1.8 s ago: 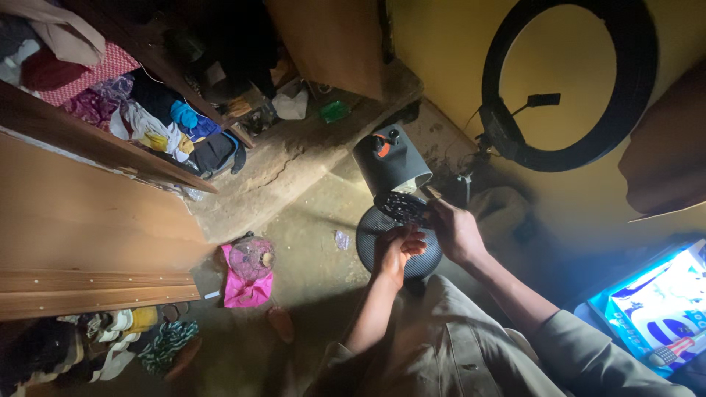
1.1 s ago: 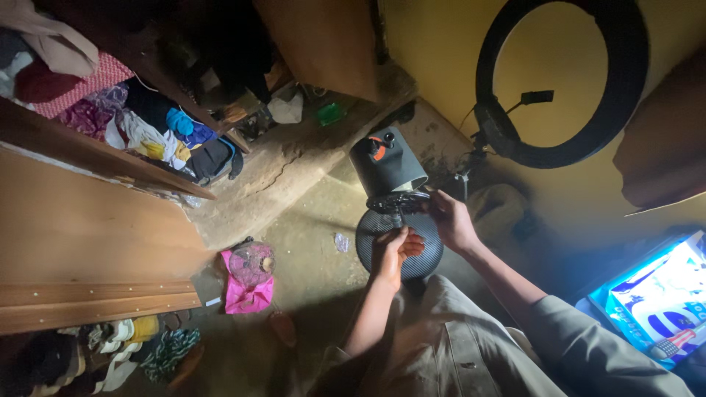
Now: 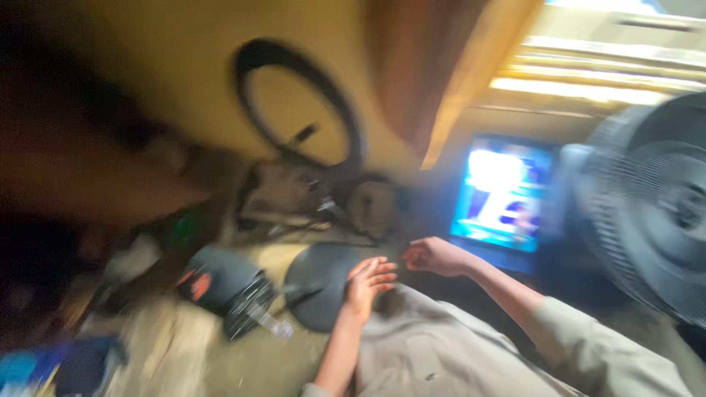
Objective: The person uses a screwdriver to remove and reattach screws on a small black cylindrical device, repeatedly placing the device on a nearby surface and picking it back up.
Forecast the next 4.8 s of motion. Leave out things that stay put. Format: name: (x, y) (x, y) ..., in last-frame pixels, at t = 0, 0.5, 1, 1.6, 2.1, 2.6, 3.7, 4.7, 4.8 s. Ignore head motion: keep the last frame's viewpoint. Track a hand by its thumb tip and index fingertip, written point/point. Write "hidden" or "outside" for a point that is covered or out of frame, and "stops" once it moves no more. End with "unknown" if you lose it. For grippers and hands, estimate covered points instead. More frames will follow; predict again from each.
red-handled screwdriver: (532, 223) (532, 223) (532, 223) (532, 223) (532, 223) hidden (361, 330) (349, 336) (349, 336)
left hand: (373, 262)/(384, 260) (445, 240)/(452, 242) (415, 251)/(422, 249) (432, 245)/(431, 236) (450, 233)/(450, 225) (420, 249)/(420, 251) (279, 328)/(282, 327) (256, 330)/(258, 328) (256, 331)/(257, 330)
right hand: (411, 265)/(407, 259) (514, 211)/(512, 210) (520, 181)/(521, 183) (474, 188)/(471, 186) (450, 228)/(450, 220) (518, 226)/(523, 215) (382, 349)/(359, 330) (369, 356)/(341, 335) (369, 358)/(341, 334)

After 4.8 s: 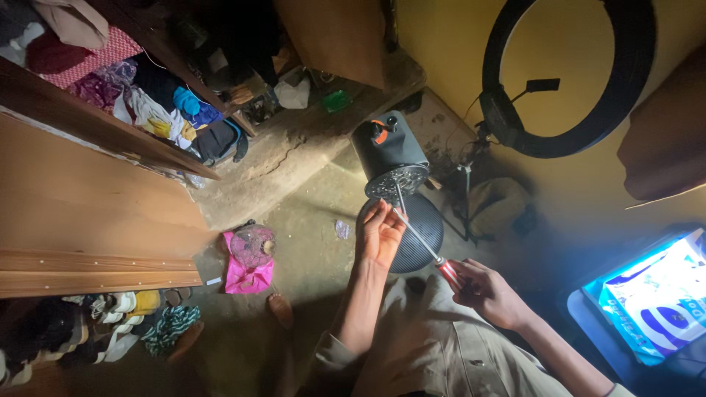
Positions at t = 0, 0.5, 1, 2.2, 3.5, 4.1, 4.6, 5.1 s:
red-handled screwdriver: (447, 270) (446, 269) (449, 270) (446, 268) (450, 255) (441, 253) (438, 248) (441, 246)
left hand: (383, 206)/(382, 205) (385, 206)/(389, 203) (387, 204)/(392, 201) (404, 205)/(405, 202) (378, 186)/(373, 179) stops
right hand: (457, 298)/(444, 263) (458, 301)/(446, 264) (460, 301)/(448, 265) (454, 296)/(443, 264) (452, 277)/(448, 249) (445, 275)/(437, 249) (442, 268)/(433, 242) (446, 264)/(437, 241)

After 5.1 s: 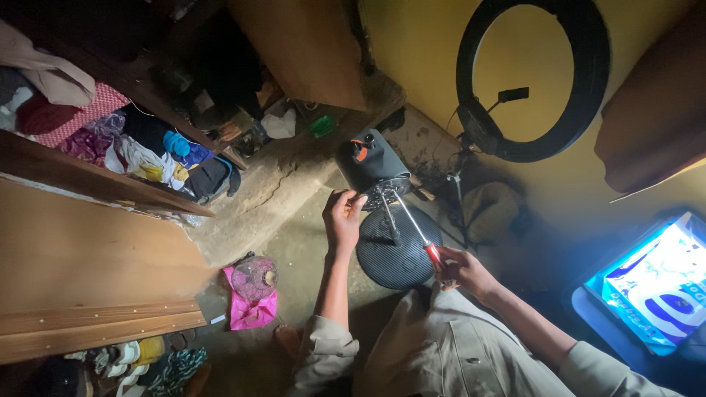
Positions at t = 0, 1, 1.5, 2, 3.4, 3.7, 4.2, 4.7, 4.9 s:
left hand: (364, 197)/(356, 193) (363, 198)/(357, 194) (364, 197)/(356, 193) (360, 196)/(354, 193) (368, 222)/(367, 216) (398, 218)/(405, 213) (399, 214)/(402, 212) (396, 210)/(398, 208) (398, 207)/(398, 207)
right hand: (440, 270)/(430, 249) (438, 272)/(430, 247) (435, 272)/(426, 252) (435, 266)/(430, 256) (434, 267)/(425, 270) (430, 274)/(425, 267) (433, 267)/(425, 266) (436, 256)/(426, 262) (427, 259)/(427, 260)

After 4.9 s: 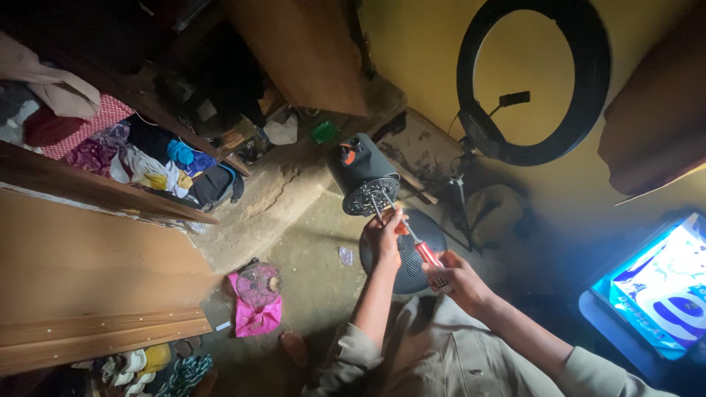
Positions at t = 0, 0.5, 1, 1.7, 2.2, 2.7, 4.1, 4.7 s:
red-handled screwdriver: (426, 254) (421, 256) (417, 257) (415, 254) (412, 246) (421, 246) (417, 249) (414, 247)
left hand: (399, 210)/(398, 210) (393, 208)/(395, 207) (389, 205)/(393, 206) (391, 201)/(391, 204) (385, 201)/(394, 205) (379, 198)/(392, 198) stops
right hand: (428, 261)/(429, 262) (426, 260)/(422, 265) (428, 258)/(420, 265) (418, 258)/(414, 264) (417, 249)/(413, 256) (421, 257)/(426, 242) (414, 258)/(420, 256) (412, 260)/(421, 246)

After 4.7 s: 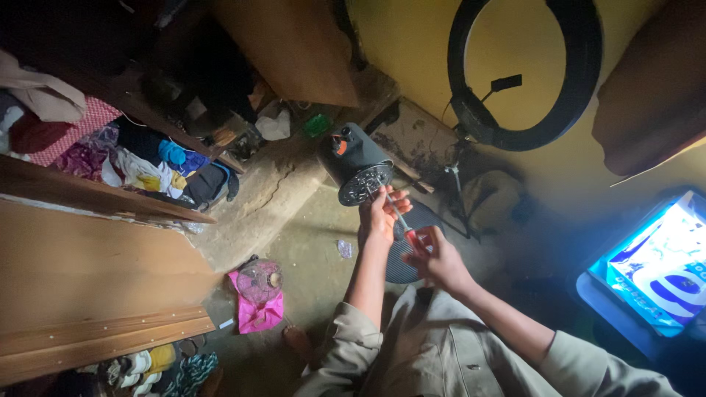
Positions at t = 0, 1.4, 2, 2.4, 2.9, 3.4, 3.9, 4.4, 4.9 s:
right hand: (411, 251)/(420, 238) (417, 246)/(423, 228) (420, 240)/(423, 235) (415, 245)/(416, 235) (421, 230)/(414, 232) (418, 238)/(420, 223) (414, 249)/(422, 220) (423, 238)/(417, 229) (422, 231)/(411, 233)

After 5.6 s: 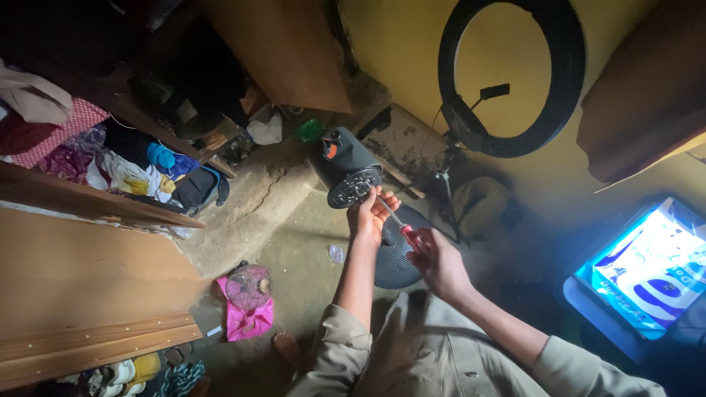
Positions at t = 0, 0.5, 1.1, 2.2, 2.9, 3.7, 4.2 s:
red-handled screwdriver: (409, 236) (405, 239) (409, 241) (559, 263) (531, 248) (489, 247) (436, 263)
left hand: (372, 190)/(379, 192) (367, 188)/(373, 191) (368, 192)/(370, 193) (565, 248)/(570, 251) (542, 239)/(544, 238) (513, 235)/(512, 239) (453, 246)/(456, 246)
right hand: (411, 252)/(416, 231) (414, 245)/(409, 243) (421, 238)/(410, 246) (580, 269)/(572, 268) (676, 249)/(673, 250) (606, 211)/(608, 210) (457, 253)/(456, 248)

